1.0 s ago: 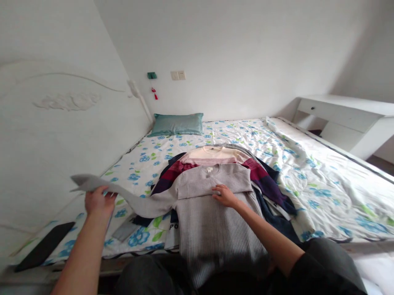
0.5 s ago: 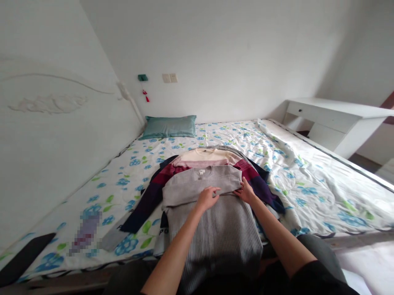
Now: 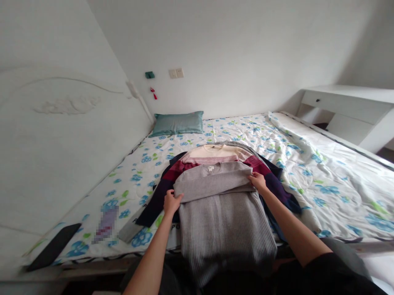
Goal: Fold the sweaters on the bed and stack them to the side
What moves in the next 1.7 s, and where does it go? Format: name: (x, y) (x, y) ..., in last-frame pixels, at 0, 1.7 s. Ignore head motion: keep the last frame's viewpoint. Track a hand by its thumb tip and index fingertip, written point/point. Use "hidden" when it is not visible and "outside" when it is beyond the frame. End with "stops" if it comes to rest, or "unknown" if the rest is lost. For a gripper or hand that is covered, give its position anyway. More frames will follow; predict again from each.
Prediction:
gray ribbed sweater: (222, 213) (223, 202)
right hand: (246, 178)/(247, 177) (244, 150)/(247, 149)

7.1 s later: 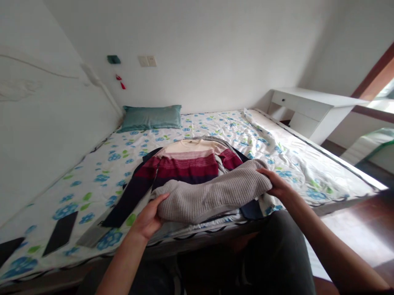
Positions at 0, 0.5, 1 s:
gray ribbed sweater: hidden (296, 160) (297, 174)

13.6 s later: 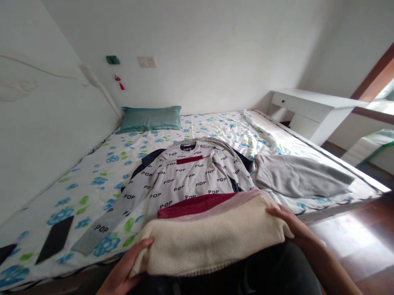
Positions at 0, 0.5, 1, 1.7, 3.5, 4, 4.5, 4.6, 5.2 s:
cream, maroon and navy striped sweater: (212, 229) (300, 153) (298, 174) stops
gray POP print sweater: (191, 178) (191, 178) (191, 178) (190, 190) (197, 209) (194, 213) (197, 210) (198, 209) (191, 209)
left hand: (155, 243)/(154, 247) (252, 150)/(250, 149) (198, 204)/(199, 195) (156, 226)/(155, 233) (67, 227)/(73, 230) (85, 224)/(87, 229) (120, 225)/(119, 232) (139, 225)/(138, 231) (162, 171)/(158, 168)

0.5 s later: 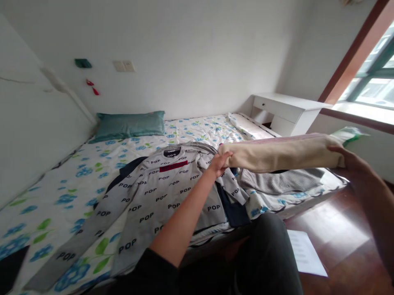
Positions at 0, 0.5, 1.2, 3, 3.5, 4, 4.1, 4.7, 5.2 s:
cream, maroon and navy striped sweater: (280, 153) (279, 173) stops
gray POP print sweater: (169, 195) (169, 195) (169, 202) (180, 220) (173, 226) (183, 220) (184, 219) (175, 221) (179, 216)
left hand: (232, 154)/(231, 153) (182, 214)/(183, 204) (135, 245)/(134, 253) (13, 265)/(22, 267) (41, 257)/(43, 263) (90, 251)/(88, 259) (114, 247)/(112, 255) (143, 182)/(139, 180) (143, 173)/(142, 176)

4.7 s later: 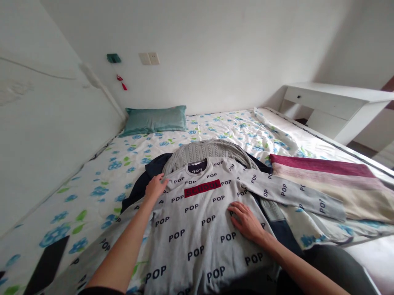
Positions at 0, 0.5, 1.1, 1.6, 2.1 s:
left hand: (169, 179)/(165, 175) (168, 168)/(167, 171) (145, 189)/(143, 190) (132, 213)/(128, 215) (143, 225)/(141, 216)

